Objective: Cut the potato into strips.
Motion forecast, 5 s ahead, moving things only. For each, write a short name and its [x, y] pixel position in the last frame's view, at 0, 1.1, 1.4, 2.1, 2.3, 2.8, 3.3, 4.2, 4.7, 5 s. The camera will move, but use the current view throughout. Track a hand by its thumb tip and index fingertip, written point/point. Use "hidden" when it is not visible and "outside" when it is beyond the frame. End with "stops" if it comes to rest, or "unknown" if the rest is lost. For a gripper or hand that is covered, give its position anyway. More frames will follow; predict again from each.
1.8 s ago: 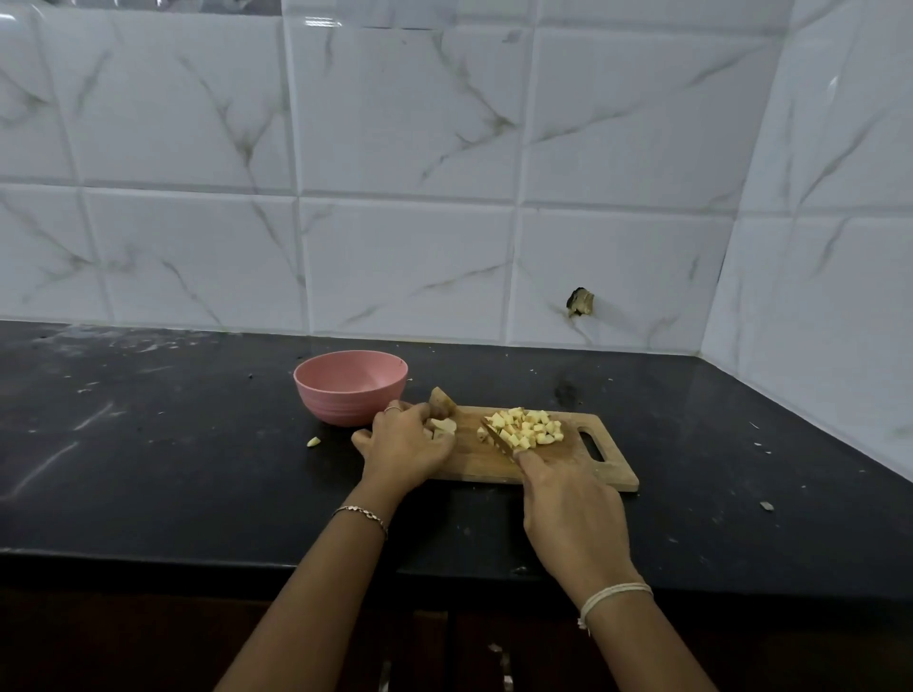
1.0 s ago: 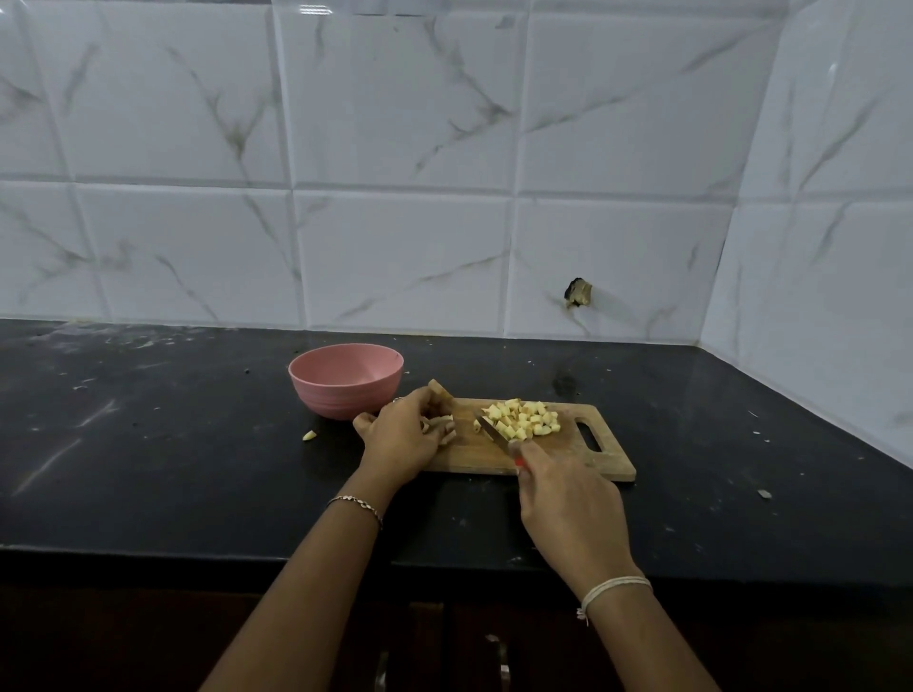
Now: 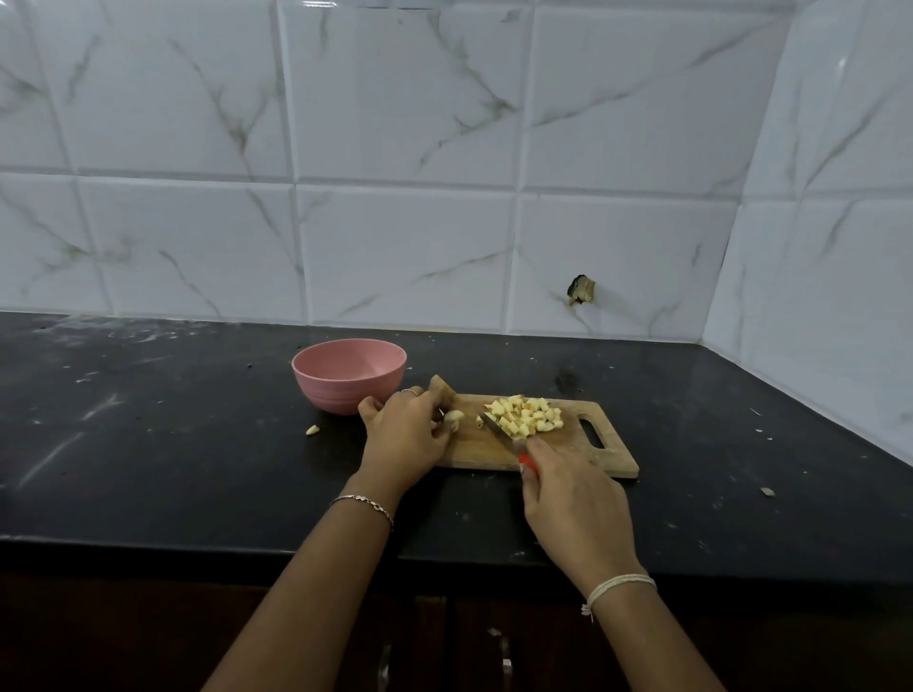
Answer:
small knife with red handle: [511, 445] [510, 451] [508, 451] [503, 442] [501, 449] [492, 446] [526, 449] [499, 438] [514, 447] [526, 438]
pale potato strip: [454, 425] [478, 437] [477, 436] [475, 434] [475, 435] [477, 435] [475, 428] [475, 428] hidden hidden
left hand: [452, 411]/[447, 396] [476, 428]/[464, 433] [475, 428]/[460, 442] [477, 423]/[464, 427] [472, 424]/[463, 428] [473, 422]/[463, 431] [468, 417]/[459, 420] [474, 419]/[463, 423] [470, 413]/[465, 410] [495, 432]/[513, 412]
right hand: [519, 449]/[513, 421] [520, 457]/[511, 428] [515, 459]/[506, 430] [512, 458]/[504, 416] [508, 457]/[497, 424] [499, 466]/[490, 448] [535, 454]/[524, 440] [506, 444]/[496, 424] [531, 448]/[515, 438] [539, 456]/[520, 432]

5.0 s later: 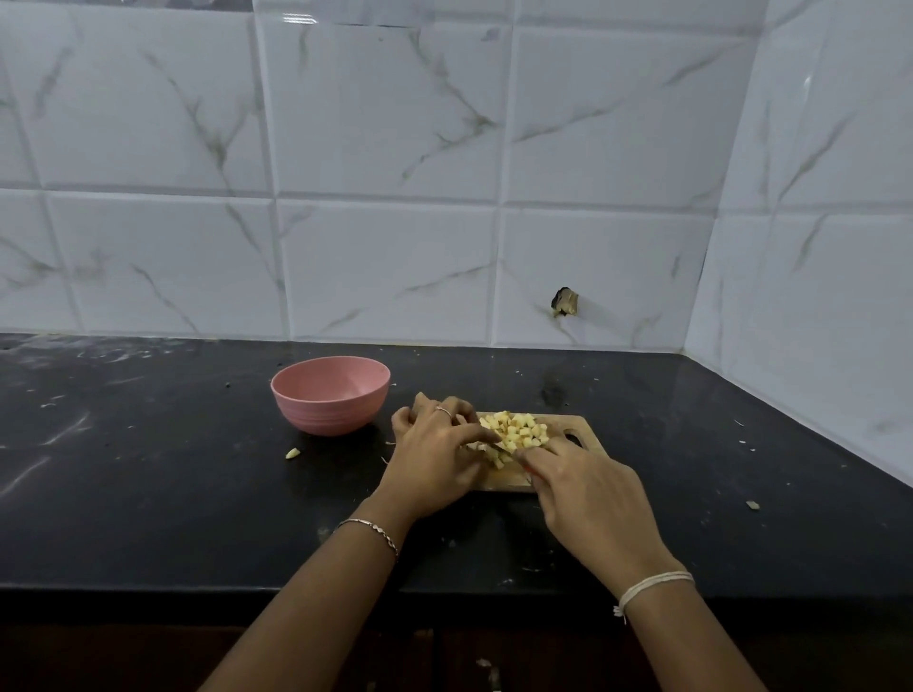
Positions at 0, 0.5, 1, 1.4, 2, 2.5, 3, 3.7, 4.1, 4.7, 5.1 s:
small knife with red handle: [512, 458] [502, 462] [491, 460] [491, 466] [487, 472] [485, 458] [475, 473] [498, 461] [471, 469] [491, 469] [484, 468]
left hand: [482, 451]/[499, 430] [417, 425]/[422, 405] [444, 438]/[432, 432] [456, 442]/[444, 435] [457, 439]/[446, 436] [456, 438]/[440, 433] [451, 439]/[442, 444] [450, 437]/[442, 432] [418, 424]/[421, 416] [423, 439]/[415, 437] [450, 442]/[443, 439]
right hand: [526, 477]/[507, 452] [514, 467]/[498, 449] [503, 474]/[493, 451] [499, 471]/[490, 444] [492, 476]/[484, 448] [499, 479]/[485, 453] [481, 479]/[469, 455] [512, 484]/[500, 455] [482, 487]/[470, 453] [499, 472]/[490, 454] [491, 478]/[484, 446]

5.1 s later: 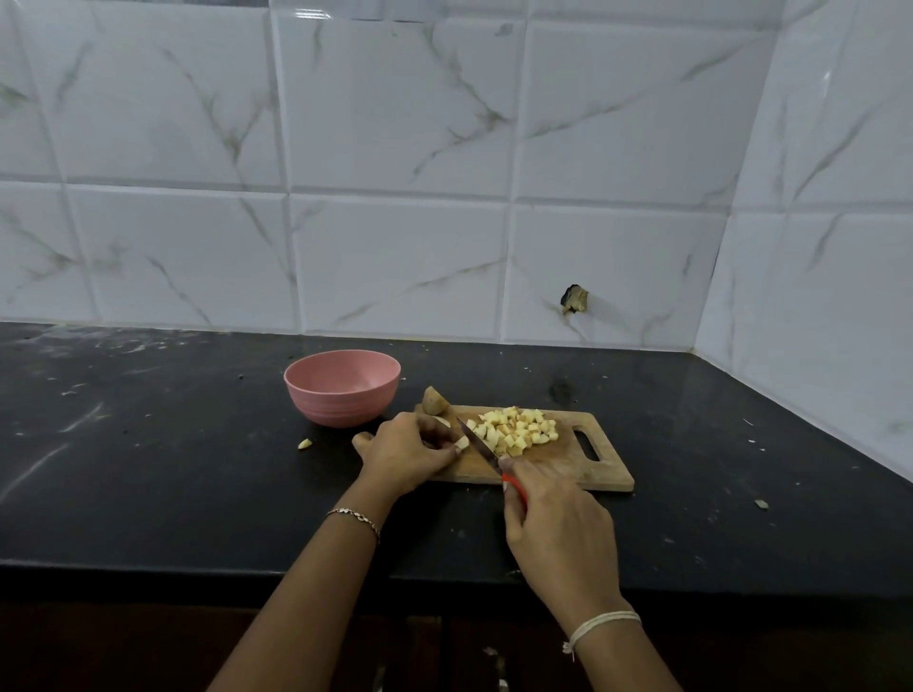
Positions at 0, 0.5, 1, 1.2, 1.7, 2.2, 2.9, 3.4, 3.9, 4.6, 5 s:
small knife with red handle: [494, 461] [485, 464] [475, 451] [476, 455] [479, 459] [473, 456] [482, 458] [496, 455] [495, 465] [477, 467] [463, 456]
flat potato slice: [442, 422] [442, 422] [442, 422] [442, 422] [442, 422] [442, 422] [438, 426] [443, 428] [449, 443] stops
left hand: [459, 436]/[452, 433] [464, 433]/[451, 443] [462, 434]/[449, 449] [459, 435]/[448, 449] [456, 435]/[448, 449] [460, 435]/[445, 448] [436, 425]/[431, 416] [440, 430]/[430, 411] [456, 442]/[443, 430] [451, 457]/[438, 441] [451, 455]/[440, 440]
right hand: [500, 471]/[494, 440] [495, 479]/[481, 458] [491, 466]/[475, 454] [493, 477]/[477, 455] [492, 479]/[479, 458] [489, 476]/[476, 462] [490, 469]/[482, 453] [500, 468]/[493, 442] [498, 475]/[496, 451] [480, 484]/[473, 465] [473, 478]/[465, 460]

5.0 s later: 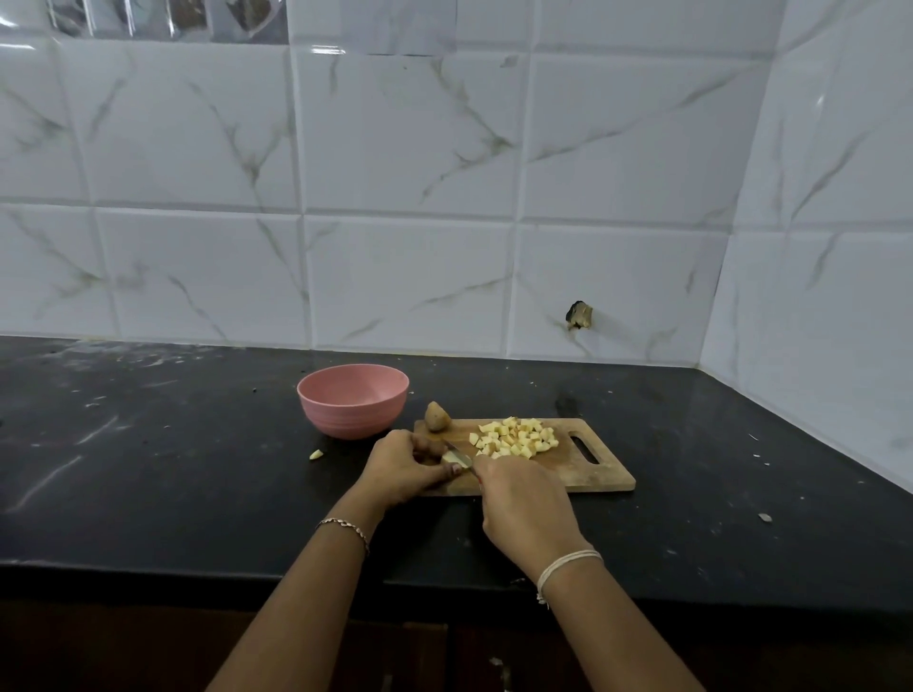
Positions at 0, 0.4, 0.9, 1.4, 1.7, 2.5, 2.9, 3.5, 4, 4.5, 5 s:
small knife with red handle: [469, 467] [496, 483] [479, 484] [456, 462] [479, 483] [514, 463] [521, 462] [501, 482] [480, 468] [504, 465] [470, 467]
flat potato slice: [454, 459] [453, 457] [455, 457] [448, 455] [452, 456] [433, 443] [437, 445] [436, 436] stops
left hand: [457, 467]/[447, 451] [456, 465]/[441, 453] [454, 466]/[443, 461] [452, 464]/[443, 457] [447, 459]/[436, 452] [437, 449]/[428, 427] [472, 452]/[454, 442] [448, 451]/[450, 448] stops
right hand: [479, 488]/[471, 470] [503, 496]/[495, 474] [482, 514]/[477, 484] [465, 487]/[452, 455] [488, 493]/[477, 472] [518, 477]/[515, 458] [522, 473]/[522, 458] [505, 490]/[501, 475] [493, 492]/[479, 464] [515, 487]/[503, 464] [480, 495]/[469, 475]

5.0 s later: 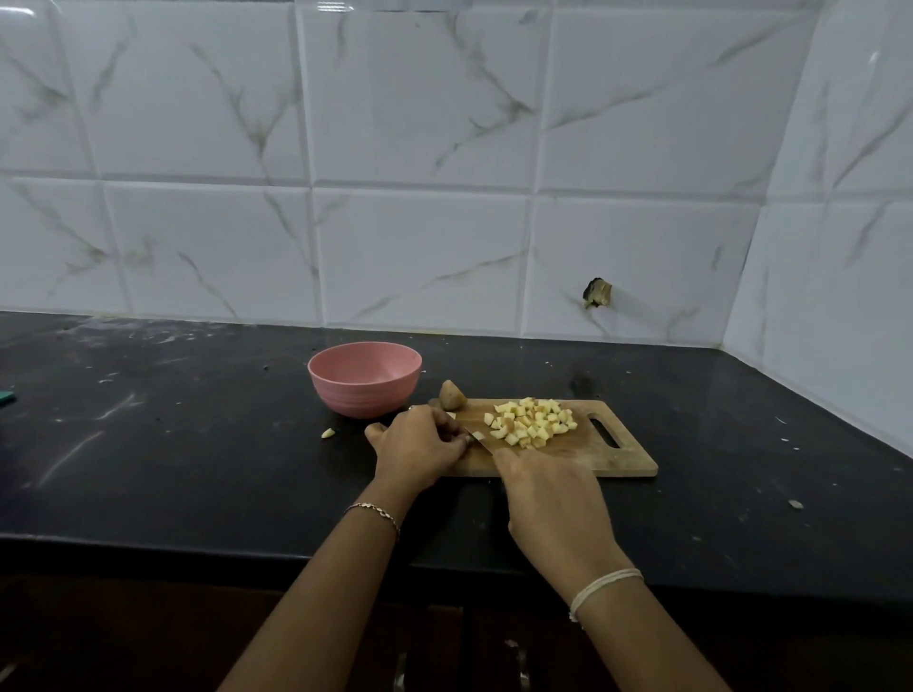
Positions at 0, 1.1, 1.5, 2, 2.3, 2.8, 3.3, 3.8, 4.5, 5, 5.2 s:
small knife with red handle: [486, 448] [483, 456] [516, 451] [517, 454] [518, 455] [507, 461] [488, 447] [502, 446] [488, 438] [504, 447] [501, 455]
flat potato slice: [451, 415] [445, 421] [449, 421] [455, 421] [469, 431] stops
left hand: [466, 425]/[458, 429] [428, 414]/[428, 404] [453, 425]/[444, 402] [453, 425]/[447, 405] [464, 428]/[460, 417] [474, 428]/[463, 427] [473, 428]/[459, 435] [470, 423]/[461, 419] [472, 423]/[458, 419] [466, 422]/[457, 417] [463, 424]/[457, 420]
right hand: [496, 477]/[485, 456] [497, 484]/[486, 449] [520, 462]/[517, 437] [518, 464]/[522, 445] [520, 466]/[521, 450] [514, 468]/[505, 438] [504, 473]/[495, 463] [516, 470]/[504, 449] [506, 464]/[490, 445] [517, 468]/[506, 424] [507, 468]/[503, 452]

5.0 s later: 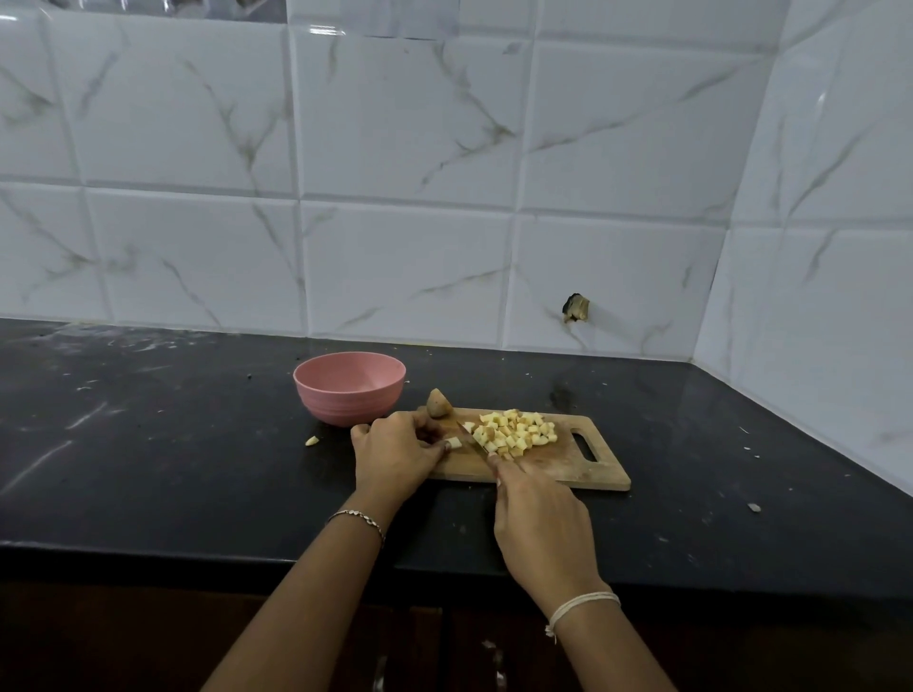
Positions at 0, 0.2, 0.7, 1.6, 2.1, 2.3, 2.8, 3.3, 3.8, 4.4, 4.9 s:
small knife with red handle: [484, 454] [481, 461] [466, 458] [466, 459] [469, 456] [488, 455] [471, 467] [483, 454] [467, 452] stops
pale potato strip: hidden hidden hidden hidden hidden hidden [426, 428] [450, 441] stops
left hand: [448, 430]/[439, 425] [445, 432]/[439, 429] [448, 430]/[440, 428] [446, 433]/[432, 432] [448, 432]/[435, 430] [449, 432]/[438, 428] [420, 433]/[415, 418] [442, 436]/[436, 432] stops
right hand: [496, 473]/[486, 431] [486, 473]/[483, 458] [479, 486]/[470, 473] [476, 485]/[467, 467] [486, 481]/[472, 464] [502, 479]/[491, 457] [479, 477]/[478, 474] [491, 470]/[484, 454] [478, 475]/[466, 466] [476, 473]/[465, 466] [466, 481]/[460, 459]

